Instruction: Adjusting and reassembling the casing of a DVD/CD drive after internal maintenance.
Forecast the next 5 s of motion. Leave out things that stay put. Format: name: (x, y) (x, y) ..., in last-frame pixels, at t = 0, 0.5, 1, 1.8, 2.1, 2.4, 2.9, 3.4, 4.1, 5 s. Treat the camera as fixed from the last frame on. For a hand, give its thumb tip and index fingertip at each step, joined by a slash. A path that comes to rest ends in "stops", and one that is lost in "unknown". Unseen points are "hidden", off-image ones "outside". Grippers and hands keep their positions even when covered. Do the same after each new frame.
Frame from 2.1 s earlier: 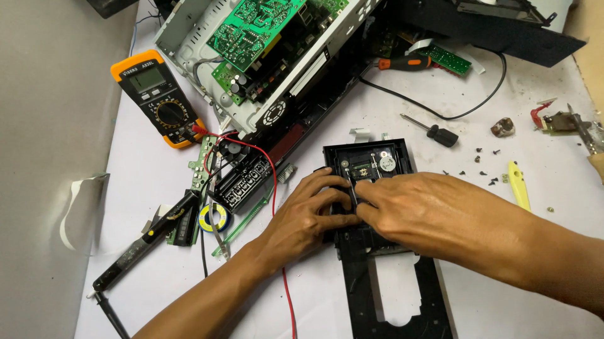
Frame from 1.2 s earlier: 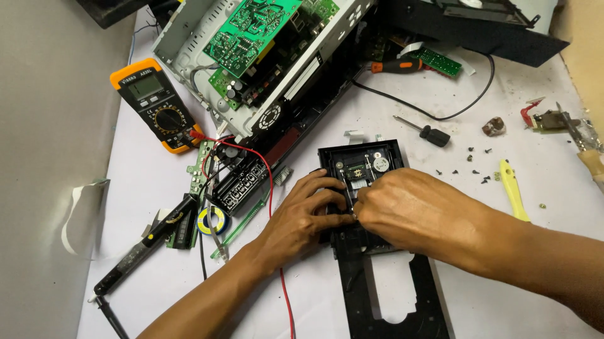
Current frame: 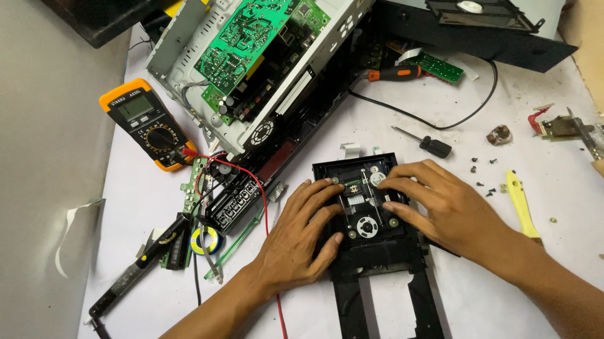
left hand: (341, 234)/(345, 212) (337, 232)/(345, 210) (335, 231)/(345, 210) (335, 232)/(347, 221) (337, 231)/(345, 215) (336, 231)/(354, 220) (334, 232)/(354, 219) (332, 232)/(353, 218) (333, 227)/(346, 199) (346, 251)/(344, 190)
right hand: (389, 208)/(381, 185) (371, 202)/(361, 180) (371, 204)/(358, 179) (376, 209)/(363, 201) (377, 215)/(371, 193) (380, 220)/(374, 199) (382, 220)/(374, 200) (379, 209)/(377, 197) (375, 205)/(377, 182) (410, 264)/(393, 187)

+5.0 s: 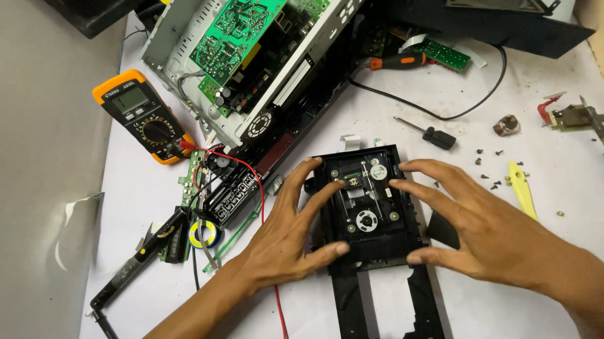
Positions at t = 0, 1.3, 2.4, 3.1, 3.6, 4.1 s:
left hand: (344, 246)/(342, 184) (333, 290)/(333, 183) (333, 296)/(336, 186) (365, 278)/(349, 175) (364, 269)/(353, 169) (362, 260)/(349, 167)
right hand: (409, 258)/(393, 180) (426, 273)/(407, 178) (422, 293)/(405, 184) (395, 271)/(369, 159) (391, 267)/(364, 159) (387, 258)/(365, 158)

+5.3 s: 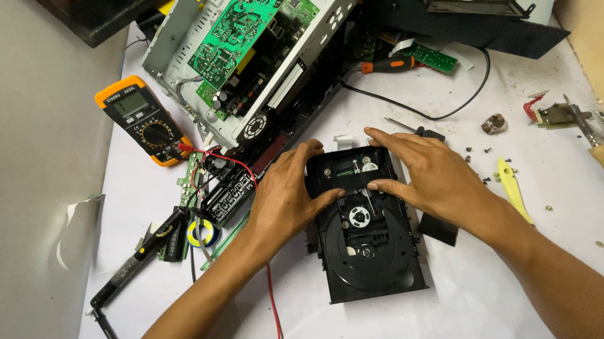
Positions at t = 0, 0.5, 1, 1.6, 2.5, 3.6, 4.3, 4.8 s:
left hand: (342, 193)/(321, 149) (336, 176)/(324, 139) (333, 169)/(328, 142) (353, 198)/(349, 174) (368, 227)/(359, 202) (134, 162)/(156, 154) (165, 185)/(180, 173) (158, 194)/(191, 165)
right hand: (372, 188)/(368, 128) (367, 172)/(360, 122) (375, 154)/(368, 134) (405, 158)/(393, 139) (430, 175)/(423, 154) (464, 184)/(453, 159) outside outside

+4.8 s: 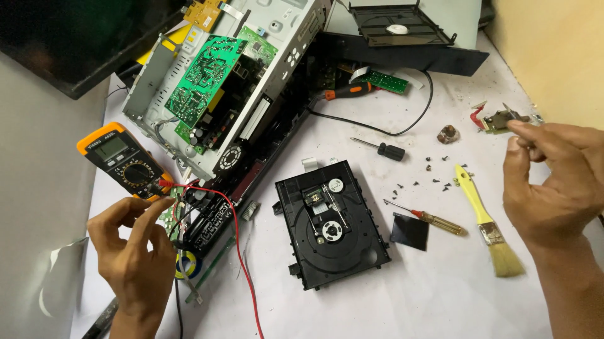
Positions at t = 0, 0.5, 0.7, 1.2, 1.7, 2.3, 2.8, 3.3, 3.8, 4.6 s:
black drive top cover with white label: (398, 25) (398, 25) (387, 25) (438, 35) (317, 212) (308, 211) (325, 216) (325, 219) (321, 220) (320, 218)
left hand: (138, 228)/(167, 198) (181, 216)/(197, 205) (182, 218)/(197, 208) (223, 228)/(221, 207) (300, 260)/(294, 217) (278, 239)/(254, 202) (294, 254)/(281, 211) (304, 258)/(292, 217) (300, 261)/(289, 221) (298, 254)/(281, 216)
right hand: (522, 133)/(519, 120) (414, 65)/(416, 33) (419, 45)/(418, 51) (499, 54)/(510, 29) (362, 261)/(360, 226) (369, 256)/(368, 200) (385, 259)/(375, 201) (390, 261)/(378, 206) stops

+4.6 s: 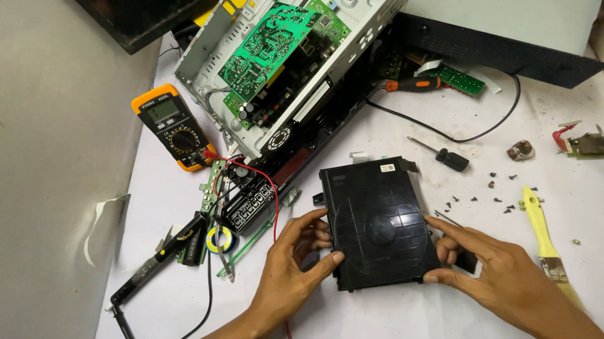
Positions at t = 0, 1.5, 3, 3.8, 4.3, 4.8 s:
left hand: (340, 253)/(327, 210) (330, 257)/(327, 234) (337, 251)/(331, 239) (331, 250)/(325, 239) (332, 248)/(326, 235) (330, 249)/(327, 219)
right hand: (430, 279)/(427, 212) (434, 288)/(428, 215) (439, 281)/(433, 213) (435, 292)/(427, 222) (428, 281)/(421, 212) (426, 278)/(418, 212)

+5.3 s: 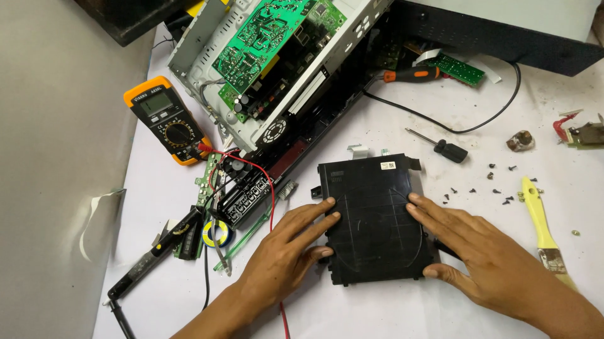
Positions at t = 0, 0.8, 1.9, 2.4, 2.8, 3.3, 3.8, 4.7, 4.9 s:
black DVD drive mechanism with tray: (375, 226) (377, 226) (374, 226) (382, 227) (377, 231) (378, 235) (384, 243) (392, 257) (377, 246)
black drive top cover with white label: (375, 218) (376, 220) (370, 218) (369, 217) (369, 224) (372, 232) (381, 238) (376, 250) (357, 237)
left hand: (330, 247)/(337, 215) (330, 249)/(338, 221) (351, 265)/(309, 185) (351, 265)/(312, 182) (350, 269)/(303, 186) (357, 278)/(309, 192) (359, 288)/(313, 192) (334, 278)/(326, 191) (315, 249)/(333, 192)
right hand: (423, 273)/(409, 206) (433, 262)/(420, 218) (427, 249)/(425, 229) (428, 280)/(419, 228) (433, 278)/(429, 241) (421, 267)/(433, 233) (441, 234)/(436, 217) (454, 212)/(444, 219) (438, 242)/(474, 178)

